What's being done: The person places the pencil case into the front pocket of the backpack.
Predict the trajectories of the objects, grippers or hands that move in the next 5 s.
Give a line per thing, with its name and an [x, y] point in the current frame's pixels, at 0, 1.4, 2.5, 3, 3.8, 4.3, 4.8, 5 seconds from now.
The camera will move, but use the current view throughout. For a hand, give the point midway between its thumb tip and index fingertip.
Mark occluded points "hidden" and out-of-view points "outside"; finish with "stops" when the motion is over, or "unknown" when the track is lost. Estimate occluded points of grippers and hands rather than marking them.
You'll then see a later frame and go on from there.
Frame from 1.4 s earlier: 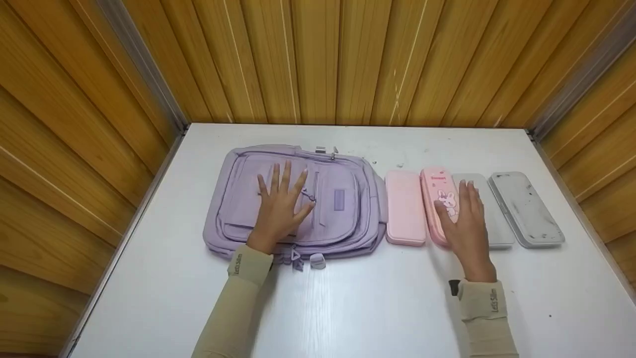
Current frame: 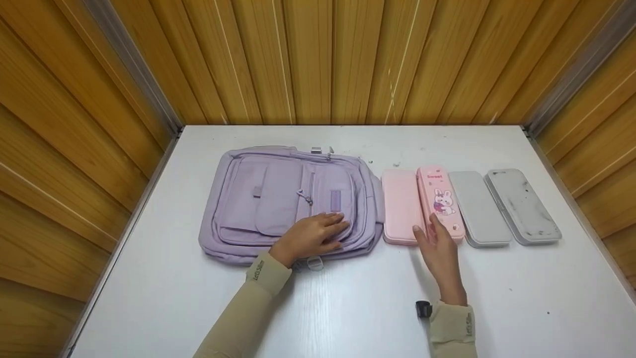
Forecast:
left hand: [351, 237] [334, 217] [283, 201] [274, 203] stops
right hand: [430, 222] [425, 227] [415, 234] [413, 234] [409, 228] stops

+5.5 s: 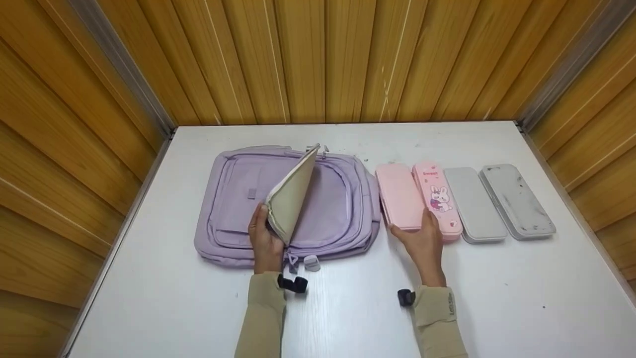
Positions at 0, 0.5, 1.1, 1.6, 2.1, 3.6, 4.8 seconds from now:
plain pink pencil case: [400, 197] [402, 194] [391, 186] [379, 181] [364, 184] [338, 182] [336, 183]
right hand: [415, 220] [419, 218] [415, 208] [409, 200] [397, 194] [372, 187] [375, 186]

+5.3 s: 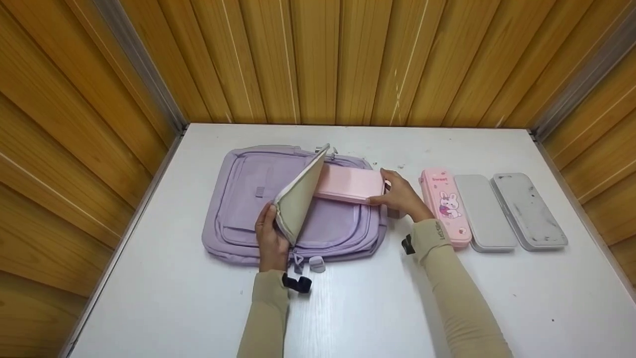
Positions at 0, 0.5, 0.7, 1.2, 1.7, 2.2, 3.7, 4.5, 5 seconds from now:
plain pink pencil case: [341, 184] [340, 182] [338, 182] [335, 181] [333, 180] [330, 182] stops
right hand: [379, 188] [375, 187] [375, 185] [371, 183] [364, 184] [355, 191] [336, 190] [334, 188] [339, 185]

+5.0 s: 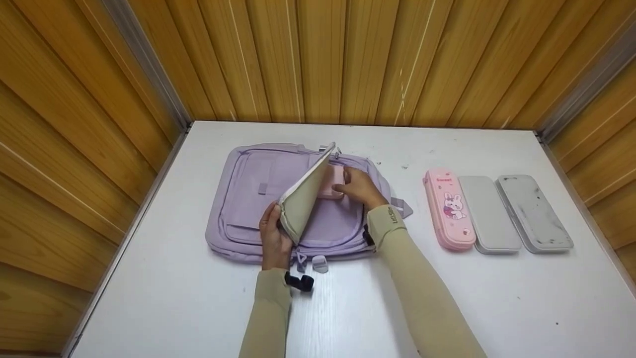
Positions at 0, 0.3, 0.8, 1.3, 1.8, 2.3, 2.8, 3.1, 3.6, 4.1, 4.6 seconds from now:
right hand: [342, 184] [352, 174] [374, 168] [403, 173] [434, 186] [454, 208] [459, 224] [463, 231] stops

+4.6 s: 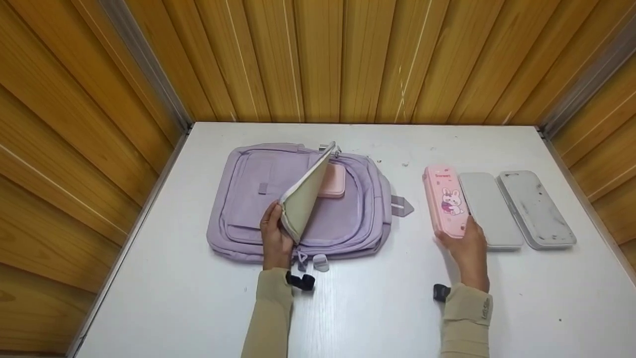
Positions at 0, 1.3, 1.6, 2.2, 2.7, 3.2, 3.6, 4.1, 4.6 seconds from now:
pink bunny pencil case: [446, 202] [427, 199] [425, 197] [421, 190] [409, 183] [396, 187] [387, 194] [376, 202] [366, 207]
right hand: [461, 228] [448, 224] [448, 222] [447, 217] [439, 209] [430, 207] [423, 210] [415, 209] [405, 210]

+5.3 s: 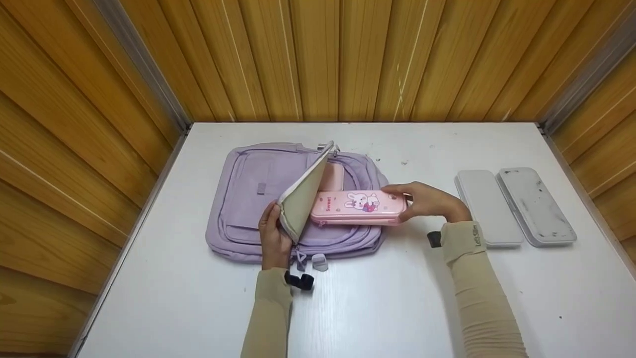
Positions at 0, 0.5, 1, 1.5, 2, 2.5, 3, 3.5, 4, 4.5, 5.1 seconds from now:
pink bunny pencil case: [358, 207] [354, 207] [351, 208] [347, 208] [341, 205] [336, 206] [333, 207] stops
right hand: [396, 208] [393, 210] [389, 211] [385, 211] [378, 208] [371, 210] [365, 212] [366, 210] stops

